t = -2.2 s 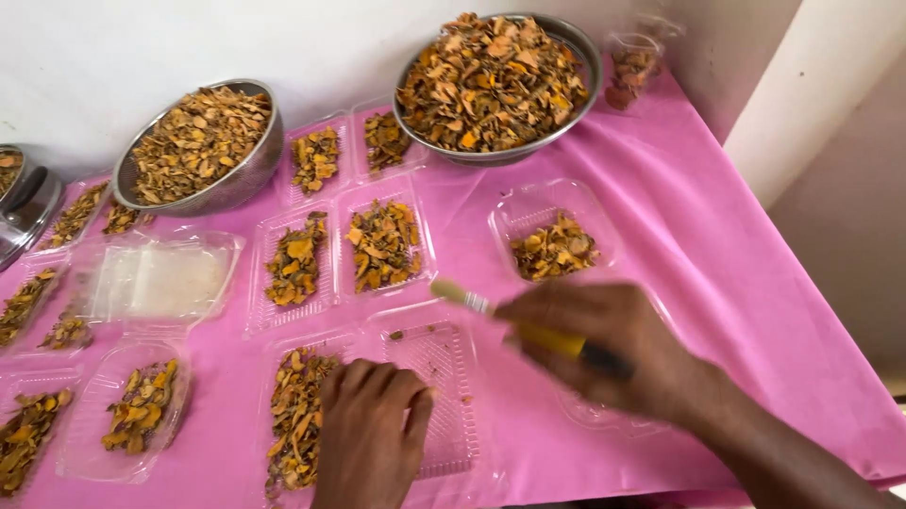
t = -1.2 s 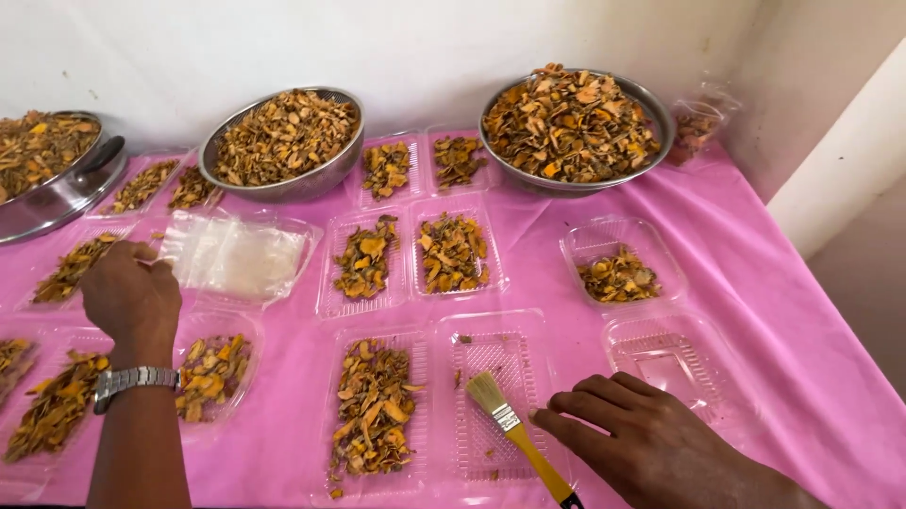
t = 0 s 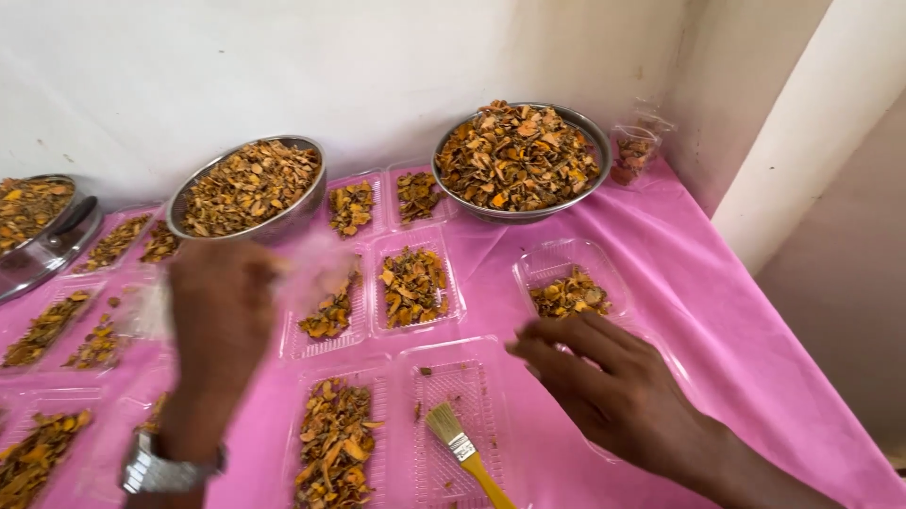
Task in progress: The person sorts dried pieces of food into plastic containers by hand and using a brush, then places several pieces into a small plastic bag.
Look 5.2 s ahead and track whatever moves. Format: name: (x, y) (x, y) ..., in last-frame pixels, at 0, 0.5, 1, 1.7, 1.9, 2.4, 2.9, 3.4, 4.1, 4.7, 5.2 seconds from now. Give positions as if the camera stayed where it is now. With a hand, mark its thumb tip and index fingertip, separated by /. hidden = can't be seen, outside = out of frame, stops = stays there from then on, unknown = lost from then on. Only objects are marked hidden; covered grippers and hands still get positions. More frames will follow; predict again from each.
small clear plastic bag: (311, 276) (533, 378) (573, 410) (544, 384) (546, 372) (580, 369) (564, 299) (528, 224) (528, 253) (545, 267) (560, 269)
bunch of dried orange food pieces: (569, 296) (569, 296) (569, 296) (569, 296) (569, 296) (569, 296) (560, 302) (552, 307) (571, 226) (599, 240) (579, 252)
left hand: (263, 257)/(276, 268) (552, 359)/(515, 362) (600, 394)/(542, 391) (585, 406)/(603, 349) (569, 389)/(596, 339) (609, 408)/(632, 331) (606, 322)/(609, 281) (562, 243)/(558, 208) (555, 283)/(558, 250) (595, 292)/(577, 260) (627, 291)/(580, 235)
right hand: (534, 371)/(513, 345) (552, 366)/(547, 340) (577, 399)/(581, 380) (580, 367)/(576, 367) (577, 378)/(563, 361) (605, 410)/(567, 377) (604, 316)/(578, 297) (565, 314)/(548, 298) (567, 239)/(546, 214) (590, 253)/(569, 237) (581, 258)/(562, 258)

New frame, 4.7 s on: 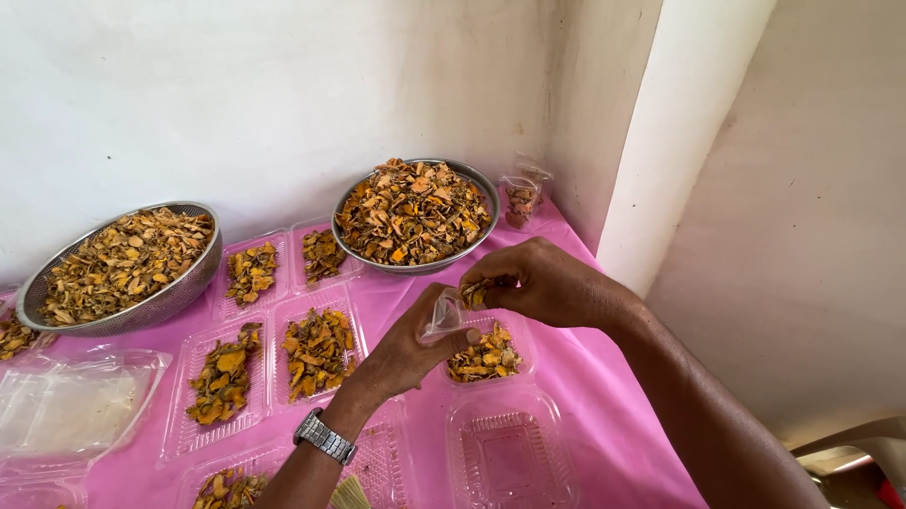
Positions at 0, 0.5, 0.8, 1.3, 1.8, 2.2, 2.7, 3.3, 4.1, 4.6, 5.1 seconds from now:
small clear plastic bag: (443, 318) (454, 319) (440, 309) (347, 293) (402, 320) (401, 313) (414, 311) (423, 309) (446, 326) stops
bunch of dried orange food pieces: (474, 294) (462, 305) (474, 358) (474, 358) (474, 358) (474, 358) (478, 348) (460, 313) (445, 313) (438, 308) (446, 314)
single small dried food piece: (418, 386) (418, 386) (418, 386) (409, 342) (397, 281) hidden hidden hidden hidden hidden hidden
left hand: (485, 339)/(471, 308) (505, 338)/(471, 284) (478, 321)/(461, 275) (375, 310)/(368, 279) (433, 341)/(426, 301) (428, 329)/(426, 304) (424, 330)/(416, 305) (441, 325)/(434, 298) (483, 337)/(470, 292) (483, 323)/(477, 324) (480, 325)/(470, 333)
right hand: (479, 302)/(459, 288) (475, 305)/(460, 307) (449, 280)/(439, 284) (433, 375)/(427, 366) (414, 280)/(413, 274) (478, 319)/(462, 306) (484, 336)/(473, 328) (460, 308)/(452, 298) (468, 296)/(453, 303) (451, 302)/(433, 291) (457, 293)/(433, 296)

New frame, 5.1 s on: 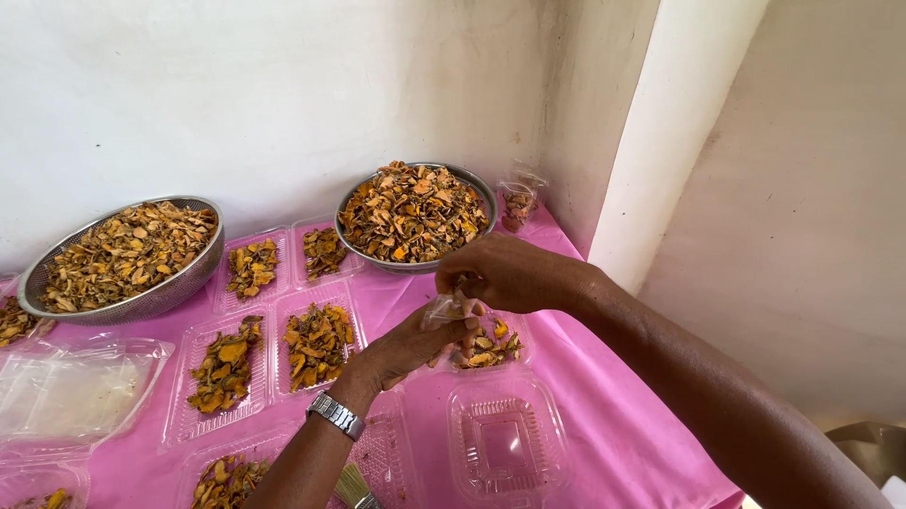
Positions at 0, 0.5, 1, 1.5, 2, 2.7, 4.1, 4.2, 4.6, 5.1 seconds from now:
small clear plastic bag: (447, 317) (449, 311) (467, 325) (456, 301) (437, 285) (458, 304) (474, 293) (473, 288) (445, 275) (448, 283)
bunch of dried orange food pieces: (456, 304) (455, 313) (466, 343) (462, 321) (446, 309) (456, 309) (476, 292) (474, 292) (442, 280) (442, 292)
left hand: (483, 320)/(472, 328) (481, 322)/(476, 324) (496, 327)/(495, 325) (489, 293)/(483, 319) (467, 278)/(473, 286) (487, 310)/(467, 282) (513, 306)/(501, 265) (506, 304)/(504, 269) (471, 299)/(472, 255) (468, 302)/(469, 256)
right hand: (460, 290)/(437, 292) (482, 295)/(444, 287) (506, 289)/(503, 287) (479, 367)/(486, 349) (480, 334)/(476, 324) (484, 255)/(477, 250) (482, 270)/(480, 268) (491, 262)/(477, 248) (518, 352)/(508, 332) (515, 347)/(506, 336)

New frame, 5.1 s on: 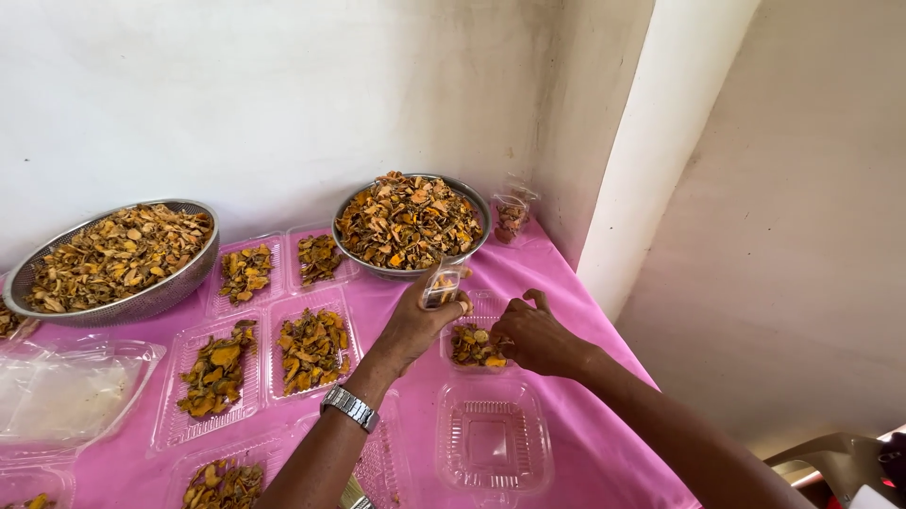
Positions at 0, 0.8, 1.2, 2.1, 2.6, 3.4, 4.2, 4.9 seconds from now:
small clear plastic bag: (442, 290) (464, 311) (467, 312) (445, 294) (432, 290) (440, 297) (471, 306) (437, 283)
bunch of dried orange food pieces: (440, 296) (464, 313) (467, 315) (444, 301) (432, 294) (440, 302) (473, 300) (437, 283)
left hand: (462, 309)/(463, 264) (481, 335)/(491, 290) (492, 336)/(496, 295) (482, 305)/(477, 267) (456, 301)/(451, 262) (466, 306)/(461, 273) (503, 321)/(502, 289) (465, 286)/(460, 257)
right hand: (505, 355)/(496, 344) (479, 288)/(479, 292) (475, 292)/(467, 273) (475, 274)/(472, 263) (471, 365)/(456, 337) (491, 280)/(485, 265) (472, 285)/(467, 269) (500, 347)/(493, 326)

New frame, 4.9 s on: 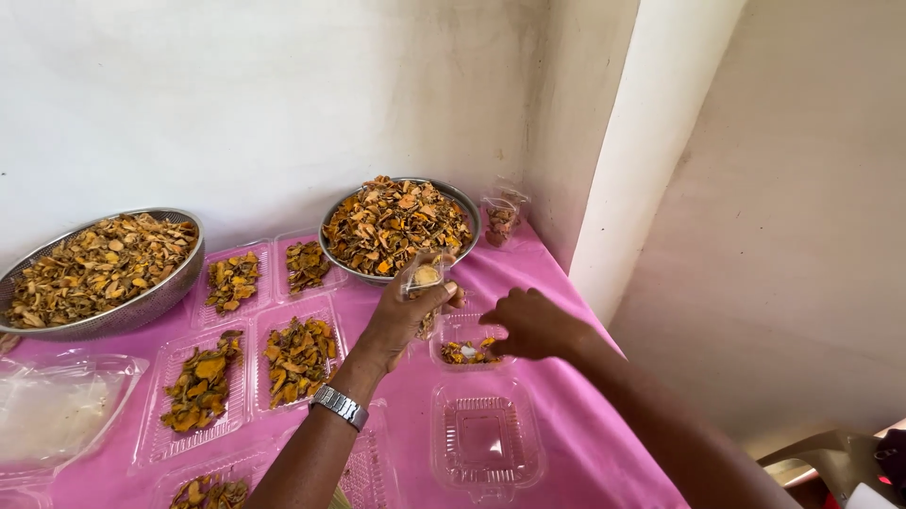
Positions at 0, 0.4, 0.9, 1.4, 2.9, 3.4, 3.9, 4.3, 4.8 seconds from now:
small clear plastic bag: (426, 288) (436, 293) (435, 297) (463, 313) (468, 324) (468, 316) (468, 339) (439, 300) (419, 309)
bunch of dried orange food pieces: (426, 288) (436, 293) (437, 294) (466, 313) (470, 324) (469, 313) (467, 355) (437, 324) (418, 335)
left hand: (454, 291)/(449, 262) (466, 296)/(462, 266) (464, 305)/(460, 277) (490, 333)/(485, 287) (501, 339)/(497, 309) (501, 334)/(499, 306) (491, 332)/(501, 303) (471, 291)/(474, 251) (443, 309)/(444, 265)
right hand: (493, 351)/(485, 329) (501, 361)/(502, 351) (494, 290)/(493, 279) (477, 299)/(468, 286) (480, 316)/(476, 311) (483, 325)/(478, 315) (454, 331)/(476, 336) (482, 274)/(473, 250) (467, 369)/(454, 331)

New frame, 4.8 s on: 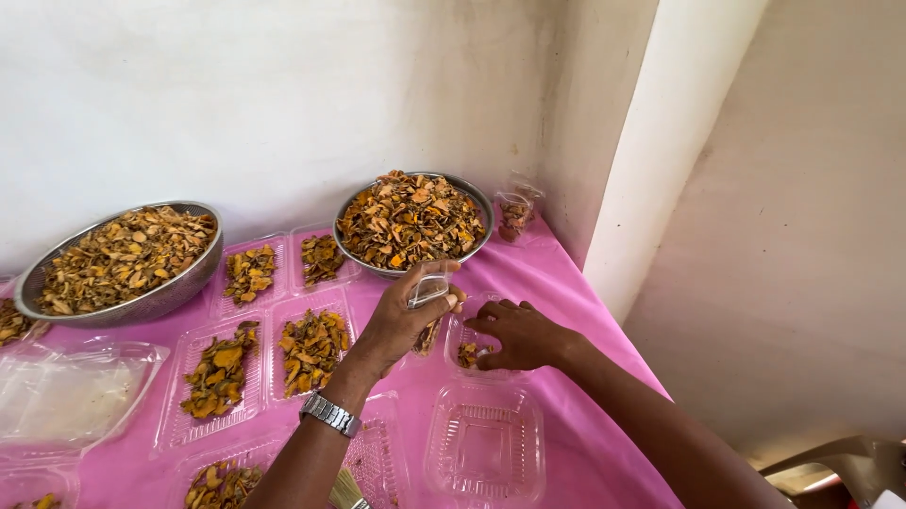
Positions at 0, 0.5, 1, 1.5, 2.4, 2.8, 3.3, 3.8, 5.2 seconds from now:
small clear plastic bag: (429, 304) (435, 308) (439, 318) (454, 331) (430, 312) (428, 314) (442, 329) (452, 334) (402, 307)
bunch of dried orange food pieces: (428, 329) (432, 334) (435, 343) (449, 353) (429, 338) (425, 339) (438, 350) (447, 356) (401, 327)
left hand: (453, 303)/(454, 260) (461, 307)/(464, 267) (468, 319)/(468, 277) (488, 334)/(488, 306) (460, 315)/(460, 273) (458, 316)/(457, 275) (474, 334)/(473, 299) (485, 344)/(486, 308) (430, 312)/(430, 268)
right hand: (477, 364)/(465, 327) (474, 367)/(470, 346) (495, 307)/(490, 299) (472, 296)/(473, 302) (483, 377)/(467, 353) (482, 375)/(480, 369) (466, 287)/(461, 285) (459, 303)/(457, 301) (505, 383)/(507, 385)

